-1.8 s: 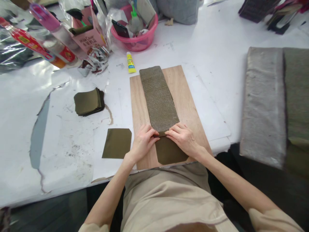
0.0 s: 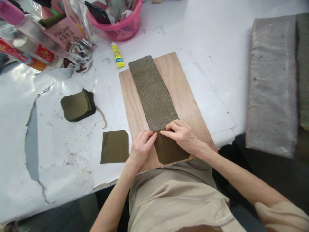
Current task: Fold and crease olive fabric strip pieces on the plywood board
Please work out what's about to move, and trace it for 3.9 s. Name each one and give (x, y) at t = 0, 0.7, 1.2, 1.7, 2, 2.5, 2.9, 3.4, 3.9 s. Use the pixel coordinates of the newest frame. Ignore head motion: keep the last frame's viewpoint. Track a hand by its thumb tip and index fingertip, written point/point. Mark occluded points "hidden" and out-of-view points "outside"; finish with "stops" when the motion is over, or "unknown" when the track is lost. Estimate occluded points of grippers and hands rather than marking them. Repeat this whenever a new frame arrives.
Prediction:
olive fabric piece with clipped corners: (170, 148) (172, 148) (173, 147) (175, 147) (175, 147) (176, 146) (177, 146) (177, 146) (172, 145)
left hand: (152, 139)/(158, 134) (158, 141)/(164, 131) (159, 141)/(165, 131) (161, 141)/(169, 131) (162, 141)/(171, 131) (163, 140)/(174, 129) (164, 139)/(176, 128) (166, 137)/(178, 127) (152, 144)/(156, 135)
right hand: (167, 133)/(161, 132) (167, 133)/(163, 132) (174, 131)/(169, 131) (180, 130)/(174, 129) (182, 129)/(175, 129) (185, 129)/(179, 128) (186, 128)/(181, 128) (188, 128)/(181, 126) (188, 132)/(180, 127)

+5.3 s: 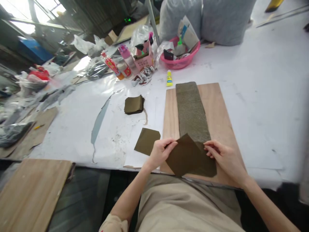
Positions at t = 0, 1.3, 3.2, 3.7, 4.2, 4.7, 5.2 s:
olive fabric piece with clipped corners: (184, 155) (149, 143) stops
olive fabric piece with clipped corners: (205, 164) (205, 164) (201, 153) (204, 152) (206, 149) (208, 149) (209, 150)
left hand: (176, 143)/(177, 145) (142, 139)/(141, 135) unknown
right hand: (207, 147)/(204, 146) (206, 149)/(203, 147) (190, 146)/(192, 145) (196, 144)/(191, 141) stops

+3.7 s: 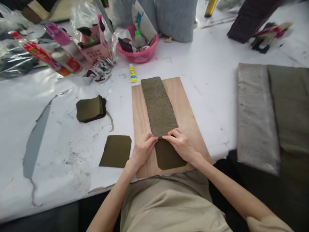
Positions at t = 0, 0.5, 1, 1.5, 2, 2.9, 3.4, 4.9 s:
olive fabric piece with clipped corners: (170, 153) (172, 149) (174, 148) (175, 149) (181, 149) (187, 148) (192, 147) (194, 145)
left hand: (156, 141)/(158, 140) (155, 143)/(159, 140) (155, 144)/(159, 139) (153, 146)/(157, 140) (158, 146)/(164, 138) (160, 147)/(169, 138) (162, 147)/(171, 137) (167, 145)/(177, 136)
right hand: (168, 139)/(163, 138) (169, 139)/(163, 138) (167, 140)/(163, 139) (167, 140)/(163, 138) (168, 140)/(163, 138) (179, 137)/(174, 136) (182, 137)/(176, 137) (185, 137)/(180, 137)

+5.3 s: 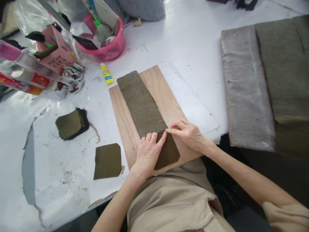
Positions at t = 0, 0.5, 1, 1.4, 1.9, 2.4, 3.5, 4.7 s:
olive fabric piece with clipped corners: (165, 150) (161, 150) (161, 151) (162, 152) (166, 160) (110, 164) (107, 160) (104, 163)
left hand: (156, 143)/(165, 132) (143, 151)/(144, 144) (145, 149)/(145, 148) (145, 148)/(147, 144) (159, 147)/(160, 144) (91, 161)/(99, 159) (89, 166)/(89, 161) (146, 144)/(146, 137)
right hand: (174, 132)/(167, 130) (175, 131)/(169, 131) (165, 135)/(165, 135) (163, 138)/(164, 136) (161, 142)/(161, 143) (159, 142)/(160, 140) (158, 142)/(159, 140) (154, 138)/(153, 136)

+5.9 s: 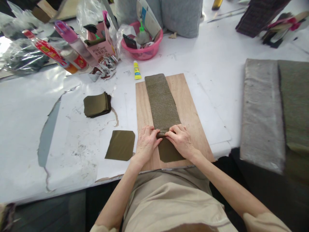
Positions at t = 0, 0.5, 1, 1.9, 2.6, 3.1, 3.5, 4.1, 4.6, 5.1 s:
left hand: (160, 138)/(160, 132) (161, 138)/(162, 130) (162, 138)/(160, 138) (159, 135)/(163, 135) (159, 135)/(162, 136) (160, 134)/(160, 134) (157, 136)/(161, 135) (157, 137)/(162, 134) (155, 137)/(160, 135) (155, 137)/(159, 135)
right hand: (167, 135)/(166, 136) (169, 138)/(165, 137) (182, 132)/(183, 128) (167, 138)/(169, 133) (166, 135)/(167, 133) (169, 134)/(166, 132) (169, 134)/(164, 133) stops

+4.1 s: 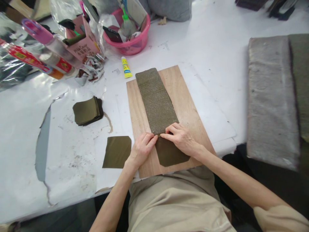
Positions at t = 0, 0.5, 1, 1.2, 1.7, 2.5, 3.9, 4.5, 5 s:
left hand: (153, 141)/(159, 137) (152, 141)/(156, 138) (152, 141)/(156, 138) (153, 141)/(156, 138) (151, 142)/(155, 134) (155, 145)/(162, 135) (161, 143)/(170, 133) (162, 142)/(172, 131) (164, 141)/(175, 131)
right hand: (166, 137)/(161, 136) (166, 137)/(159, 136) (165, 137)/(160, 136) (166, 137)/(160, 136) (165, 137)/(161, 136) (171, 134)/(167, 134) (180, 130)/(176, 131) (183, 131)/(178, 131) (184, 131)/(181, 132)

